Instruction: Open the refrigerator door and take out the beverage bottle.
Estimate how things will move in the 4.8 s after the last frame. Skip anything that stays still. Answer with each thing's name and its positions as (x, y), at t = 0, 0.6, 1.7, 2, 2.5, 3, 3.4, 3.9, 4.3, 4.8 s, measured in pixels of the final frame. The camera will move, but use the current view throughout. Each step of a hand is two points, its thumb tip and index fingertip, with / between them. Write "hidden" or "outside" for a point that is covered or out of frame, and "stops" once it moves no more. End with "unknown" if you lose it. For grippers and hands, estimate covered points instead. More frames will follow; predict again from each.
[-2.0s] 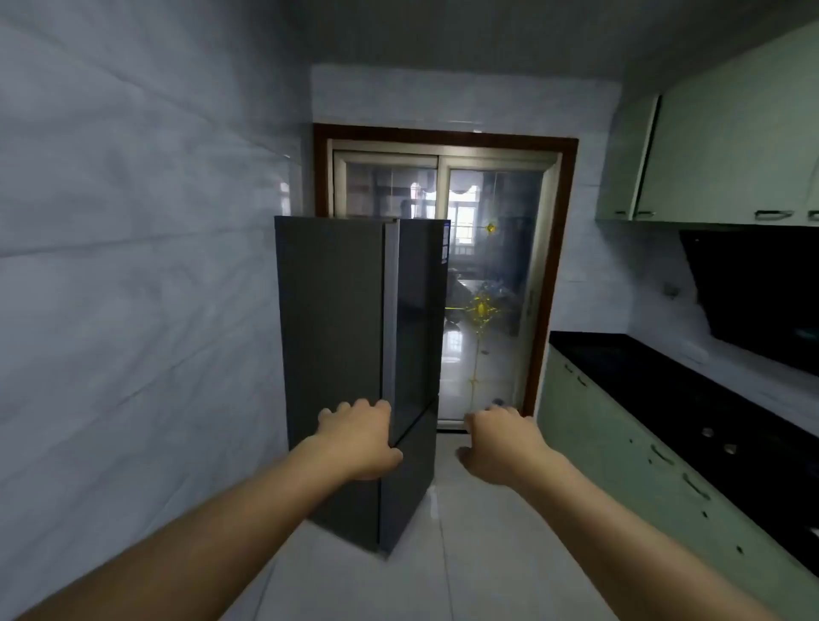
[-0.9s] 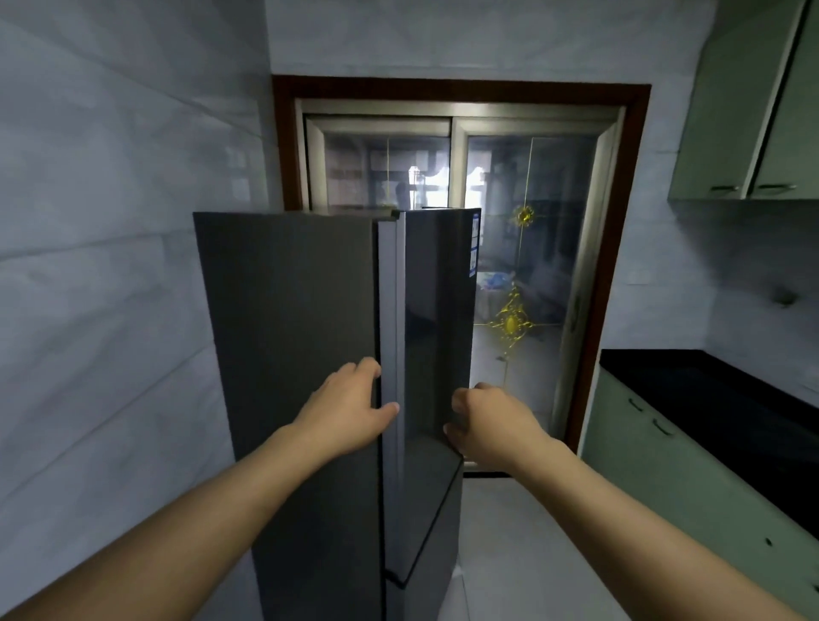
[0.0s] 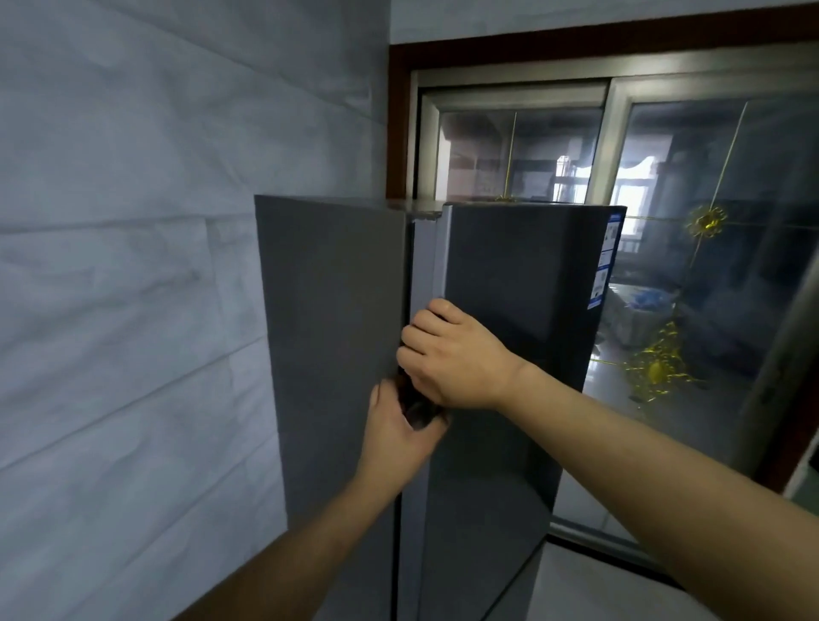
dark grey upper refrigerator door: (499, 403) (589, 464) (737, 425) (743, 416) (744, 398) (742, 390) (736, 394) (755, 440) (676, 455) (515, 427)
blue-labelled beverage bottle: hidden (474, 327) (474, 327) (474, 327) (473, 327) (491, 327) (532, 366) (500, 394) (398, 420) (307, 441)
light blue bottle cap: hidden hidden (494, 286) (494, 286) (481, 288) (500, 281) (550, 295) (531, 304) (417, 319) (310, 337)
left hand: (451, 415)/(417, 384) (565, 390)/(548, 368) (543, 373)/(529, 357) (500, 346)/(486, 340) (488, 338)/(470, 319) (509, 337)/(485, 320) (546, 378)/(531, 356) (524, 417)/(495, 379) (426, 452)/(387, 403) (325, 466)/(298, 425)
right hand: (411, 364)/(417, 357) (605, 429)/(592, 391) (712, 370)/(707, 367) (656, 331)/(678, 329) (661, 331)/(696, 334) (670, 331)/(696, 330) outside (797, 408)/(777, 402) (603, 443)/(605, 375) (467, 408)/(476, 364)

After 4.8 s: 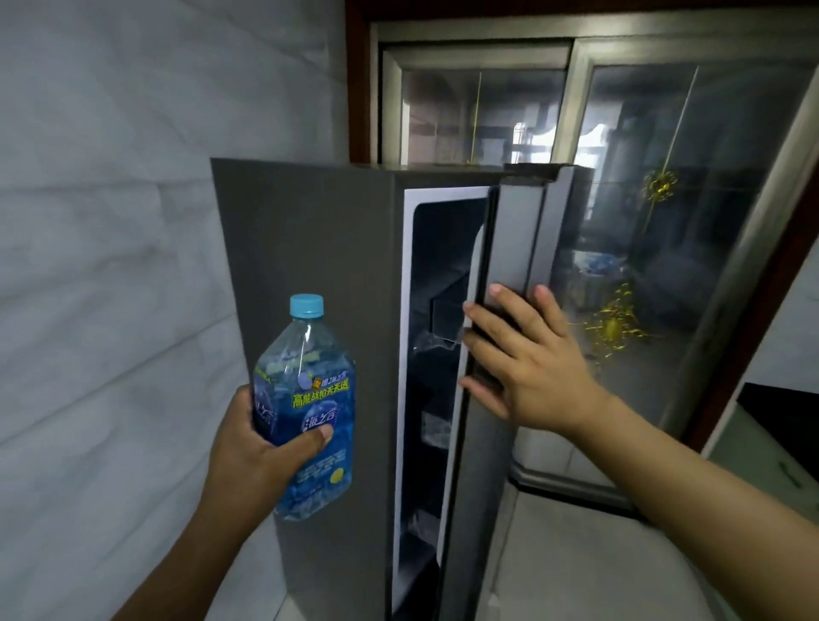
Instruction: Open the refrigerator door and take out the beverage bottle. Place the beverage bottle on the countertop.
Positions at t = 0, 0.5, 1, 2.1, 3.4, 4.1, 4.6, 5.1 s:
dark grey upper refrigerator door: (509, 384) (475, 356) (496, 377) hidden hidden hidden hidden hidden
blue-labelled beverage bottle: (306, 412) (246, 431) (406, 465) hidden hidden hidden hidden hidden
light blue bottle cap: (306, 305) (232, 320) (418, 354) hidden hidden hidden hidden hidden
left hand: (328, 435)/(295, 397) (270, 451)/(230, 418) (424, 519)/(396, 435) unknown
right hand: (465, 368)/(472, 326) (398, 347)/(415, 286) (514, 499)/(446, 510) unknown

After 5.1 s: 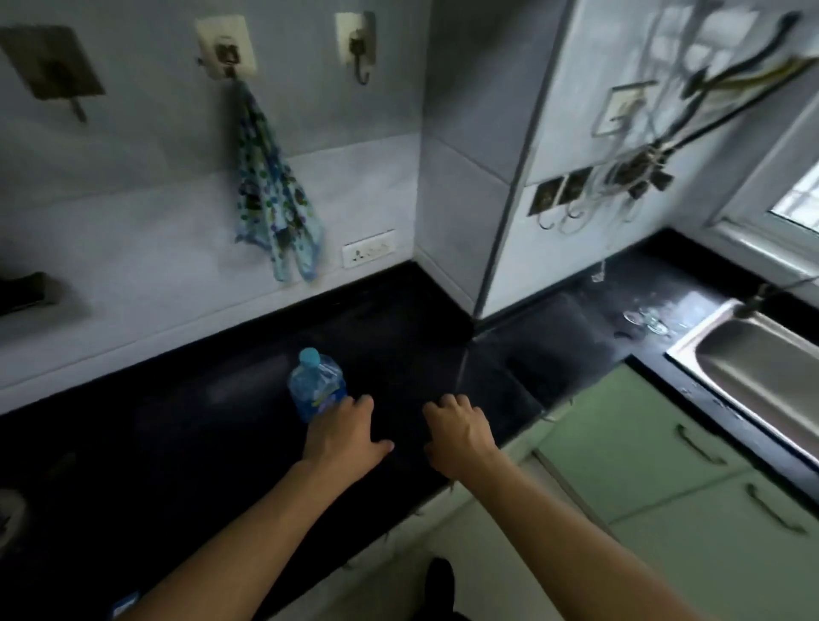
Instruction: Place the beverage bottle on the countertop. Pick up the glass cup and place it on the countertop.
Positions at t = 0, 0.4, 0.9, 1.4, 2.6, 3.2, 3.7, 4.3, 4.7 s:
small clear glass cup: (633, 318) (633, 318) (633, 318) (633, 318) (642, 308) (584, 316) (429, 409) (364, 459) (353, 464)
left hand: (396, 440)/(370, 407) (523, 437)/(496, 400) (674, 396)/(642, 369) (677, 325)/(660, 306) (655, 314)/(645, 293) (603, 321)/(584, 303) (446, 418)/(425, 394) (374, 457)/(356, 446) (367, 466)/(347, 456)
right hand: (428, 441)/(429, 415) (562, 429)/(566, 409) (713, 398)/(714, 387) (721, 350)/(721, 347) (691, 337)/(699, 345) (596, 295)/(575, 322) (436, 373)/(422, 413) (381, 399)/(364, 464) (364, 409)/(357, 466)

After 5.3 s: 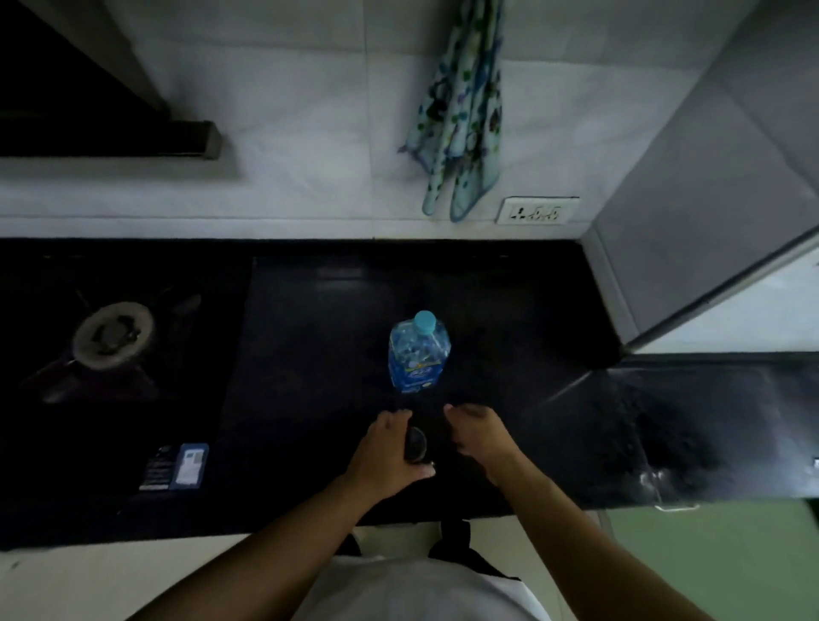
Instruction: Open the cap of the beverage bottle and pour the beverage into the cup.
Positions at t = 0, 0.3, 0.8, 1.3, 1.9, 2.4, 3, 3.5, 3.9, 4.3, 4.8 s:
blue-labelled beverage bottle: (418, 353) (418, 353) (412, 353) (400, 322) (343, 364) (359, 381) (381, 398) (399, 413) (384, 437) (347, 456) (347, 469)
light blue bottle cap: (425, 321) (425, 321) (425, 315) (455, 248) hidden hidden (461, 330) (490, 360) (505, 391) (544, 415) (581, 437)
left hand: (436, 468)/(409, 410) (414, 390)/(368, 339) (426, 374)/(406, 329) (416, 366)/(381, 314) (338, 416)/(316, 347) (341, 438)/(328, 367) (381, 449)/(371, 368) (408, 467)/(392, 391) (390, 488)/(375, 427) (353, 503)/(333, 445) (347, 517)/(332, 460)
right hand: (445, 406)/(442, 426) (439, 322)/(444, 310) (409, 310)/(421, 304) (427, 234)/(465, 265) (351, 239)/(415, 289) (389, 289)/(423, 327) (429, 327)/(450, 329) (473, 357)/(472, 355) (504, 397)/(504, 379) (559, 447)/(567, 425) (548, 447)/(567, 414)

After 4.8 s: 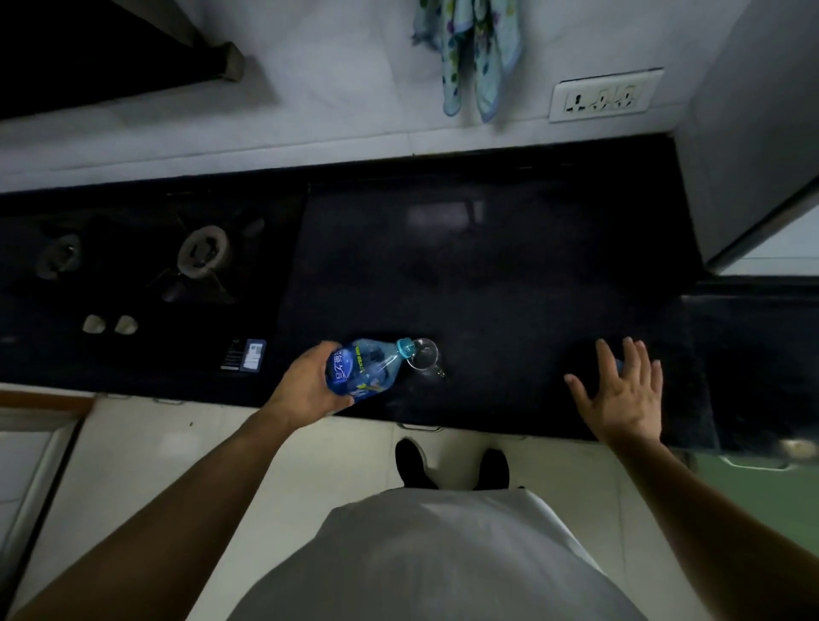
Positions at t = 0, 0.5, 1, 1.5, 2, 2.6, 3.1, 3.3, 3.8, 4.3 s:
blue-labelled beverage bottle: (361, 369) (364, 371) (360, 376) (358, 378) (363, 378) (386, 335) (446, 297) (459, 285) (489, 268) (503, 268)
light blue bottle cap: (619, 368) (619, 368) (616, 368) (612, 368) (608, 368) (488, 277) (505, 238) (520, 204) (579, 174) (623, 180)
left hand: (352, 404)/(343, 358) (354, 405)/(346, 357) (352, 412)/(341, 363) (351, 414)/(339, 367) (358, 414)/(345, 367) (394, 372)/(370, 316) (450, 343)/(425, 274) (468, 331)/(444, 262) (492, 317)/(469, 242) (495, 313)/(495, 223)
right hand: (574, 373)/(608, 342) (573, 373)/(609, 342) (573, 373)/(608, 342) (574, 373)/(608, 343) (598, 370)/(617, 348) (488, 284)/(477, 265) (477, 217)/(536, 240) (521, 189)/(524, 197) (541, 169)/(593, 189) (585, 166)/(634, 181)

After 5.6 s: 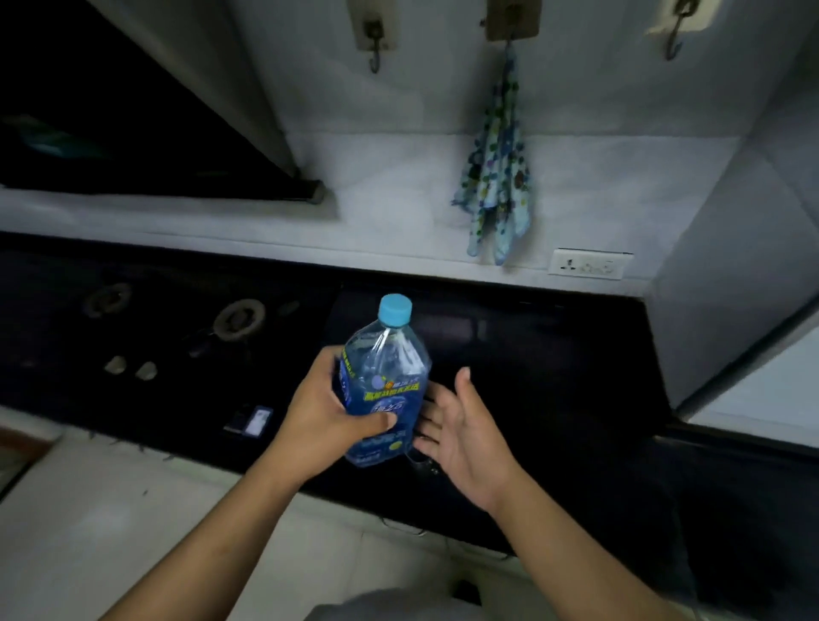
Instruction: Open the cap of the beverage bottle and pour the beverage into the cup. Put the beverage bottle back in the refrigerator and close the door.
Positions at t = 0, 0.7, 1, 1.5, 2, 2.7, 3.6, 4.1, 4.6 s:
blue-labelled beverage bottle: (383, 387) outside hidden hidden hidden hidden hidden hidden hidden
light blue bottle cap: (395, 309) outside hidden hidden hidden hidden hidden hidden hidden
left hand: (392, 420)/(364, 360) outside unknown
right hand: (457, 368)/(405, 380) outside unknown

